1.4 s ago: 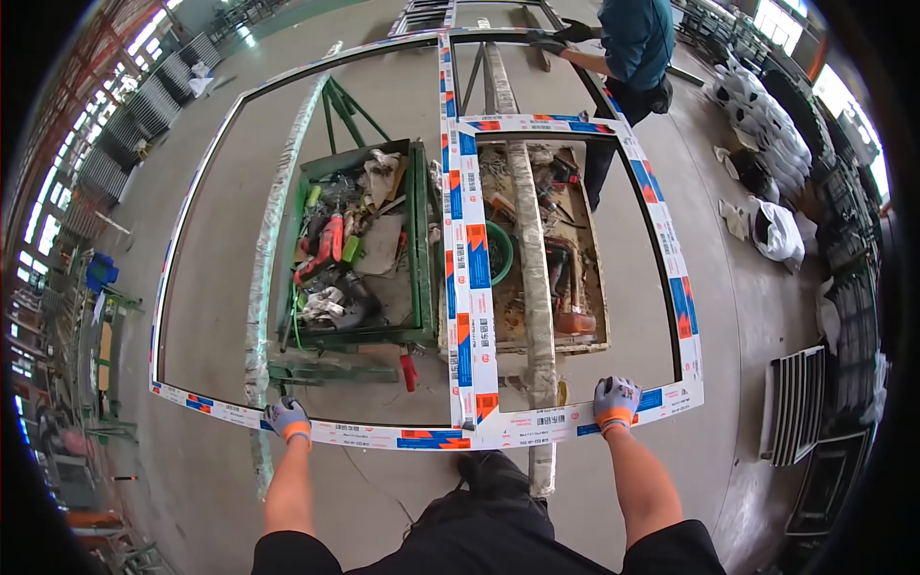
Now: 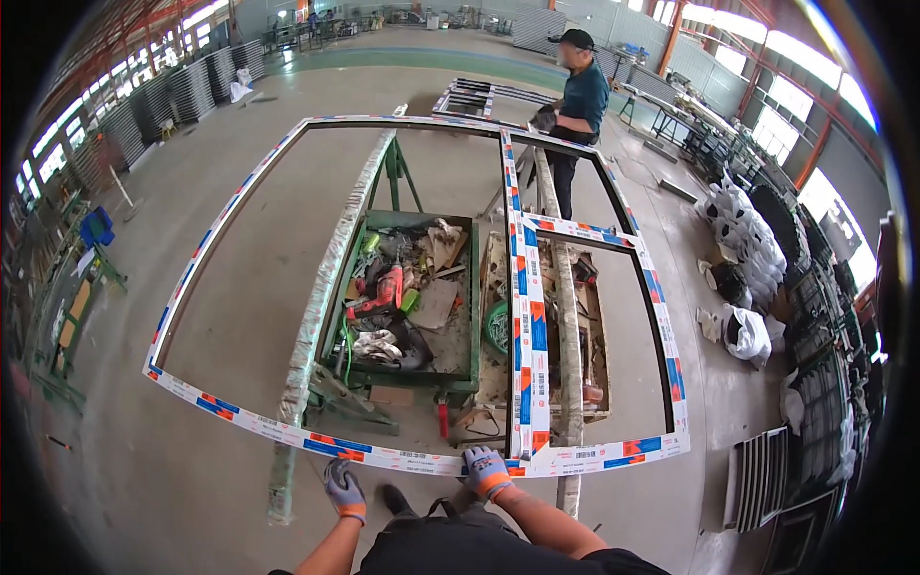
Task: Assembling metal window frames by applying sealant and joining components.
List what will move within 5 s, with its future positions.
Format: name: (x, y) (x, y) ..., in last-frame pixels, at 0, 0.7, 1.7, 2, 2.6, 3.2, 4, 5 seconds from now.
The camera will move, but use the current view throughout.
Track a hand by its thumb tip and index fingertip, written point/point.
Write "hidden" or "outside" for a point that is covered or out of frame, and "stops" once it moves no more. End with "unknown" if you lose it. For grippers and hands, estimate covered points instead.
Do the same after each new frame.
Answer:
large metal window frame with printed protective tape: (520, 266) (519, 264) (522, 218) (549, 216) (824, 323) (614, 189) (482, 244) (467, 264)
left hand: (346, 472)/(341, 466) (328, 446)/(346, 434) (287, 466)/(303, 439) (279, 469)/(234, 417) unknown
right hand: (462, 475)/(468, 459) (458, 472)/(466, 457) (465, 471)/(472, 451) (486, 464)/(500, 423) (743, 371)/(728, 297) (862, 327)/(849, 273) (580, 463)/(565, 454) (562, 493)/(555, 502)

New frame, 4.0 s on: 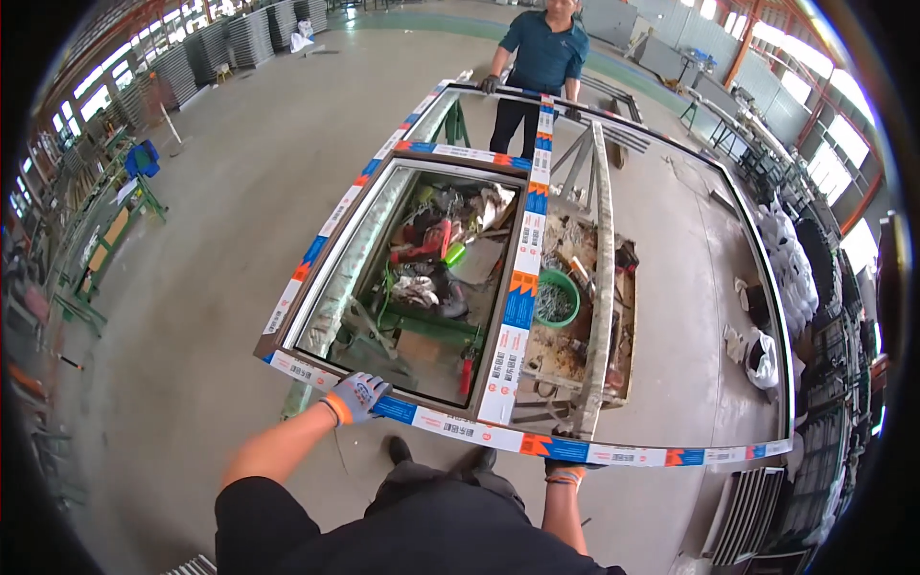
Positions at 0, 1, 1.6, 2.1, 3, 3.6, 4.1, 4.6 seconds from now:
large metal window frame with printed protective tape: (536, 208) (518, 226) (512, 228) (508, 234) (495, 215) (513, 223) (523, 234) (533, 232)
left hand: (381, 415)/(384, 389) (369, 415)/(373, 394) (376, 411)/(381, 398) (377, 406)/(383, 392) (298, 281)/(294, 277) (300, 288)/(296, 292) (304, 297)/(301, 281) (386, 388)/(389, 372)
right hand: (589, 445)/(576, 433) (566, 472)/(556, 479) (548, 433)/(550, 439) (548, 431)/(553, 438) (552, 444)/(556, 444) (541, 460)/(549, 456) (524, 439)/(528, 439) (601, 426)/(607, 422)

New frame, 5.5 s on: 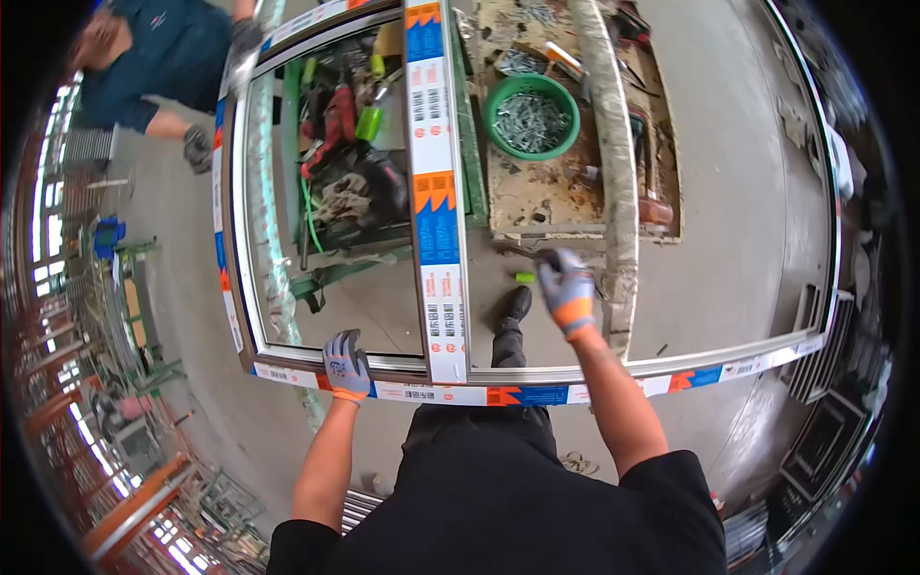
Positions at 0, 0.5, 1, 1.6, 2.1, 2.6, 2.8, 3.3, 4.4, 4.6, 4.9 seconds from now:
large metal window frame with printed protective tape: (427, 86) (430, 59) (427, 49) (431, 54) (432, 56) (437, 71) (437, 79) (423, 48) stops
caulking gun with red handle: hidden hidden hidden (487, 239) (529, 274) (596, 336) (606, 428) (498, 441) (242, 308) (221, 279) (231, 260)
left hand: (363, 352)/(356, 332) (367, 365)/(357, 344) (367, 361)/(359, 340) (366, 357)/(356, 338) (371, 355)/(358, 337) (369, 358)/(361, 340) (369, 370)/(366, 354) (380, 459)/(395, 428) (234, 280)/(257, 281) (236, 269)/(245, 264) (216, 260)/(236, 255)
right hand: (547, 263)/(548, 256) (439, 268)/(431, 266) (465, 262)/(454, 260) (449, 254)/(441, 259) (541, 311)/(545, 307) (589, 422)/(602, 406) (558, 507)/(581, 488) (497, 546)/(536, 511) (261, 417)/(244, 360) (232, 386)/(232, 340) (243, 365)/(236, 319)

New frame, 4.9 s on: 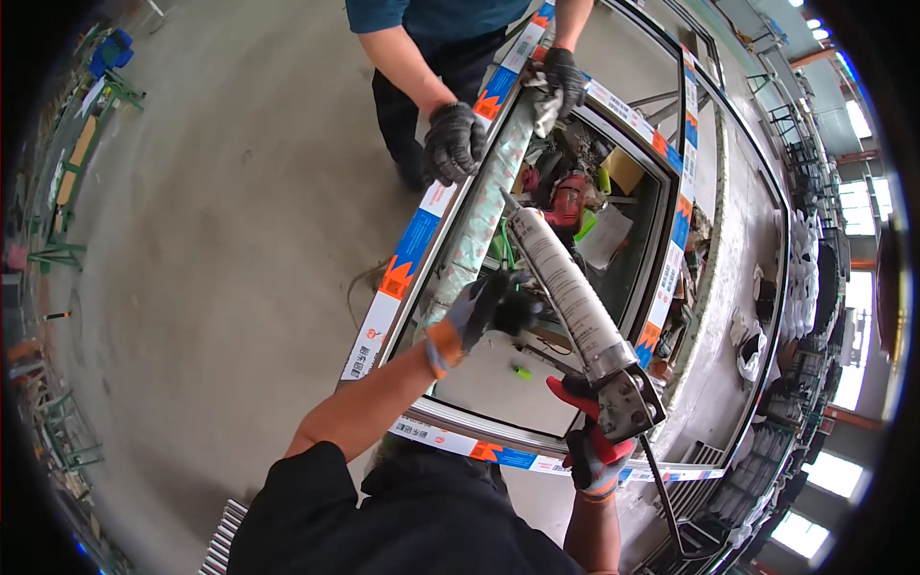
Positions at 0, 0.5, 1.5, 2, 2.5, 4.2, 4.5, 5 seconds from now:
large metal window frame with printed protective tape: (681, 223) (681, 223) (681, 223) (681, 223) (681, 223) (694, 255) (671, 244) (679, 226)
caulking gun with red handle: (584, 316) (532, 310) (529, 318) (563, 357) (741, 435) hidden hidden hidden
left hand: (505, 276)/(527, 287) (489, 258)/(515, 253) (478, 267)/(502, 262) (510, 293)/(528, 291) (501, 391)/(506, 372) (495, 408)/(502, 390) (465, 428)/(473, 405) (472, 428)/(477, 403)
right hand: (575, 443)/(586, 391) (537, 429)/(552, 413) (526, 437)/(550, 393) (545, 453)/(567, 417) (669, 511)/(681, 485) (580, 373)/(573, 372) (523, 361)/(516, 362) (551, 356)/(546, 355)

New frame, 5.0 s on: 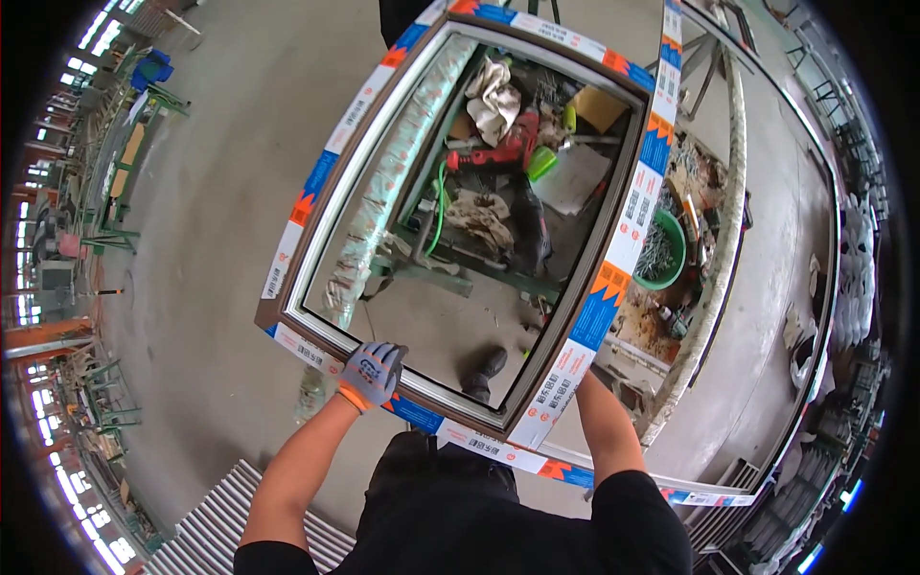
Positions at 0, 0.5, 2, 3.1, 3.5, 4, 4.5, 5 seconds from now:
left hand: (393, 376)/(399, 348) (408, 371)/(411, 348) (297, 238)/(298, 241) stops
right hand: (553, 336)/(550, 336) (606, 391)/(614, 382) (596, 437)/(601, 433) stops

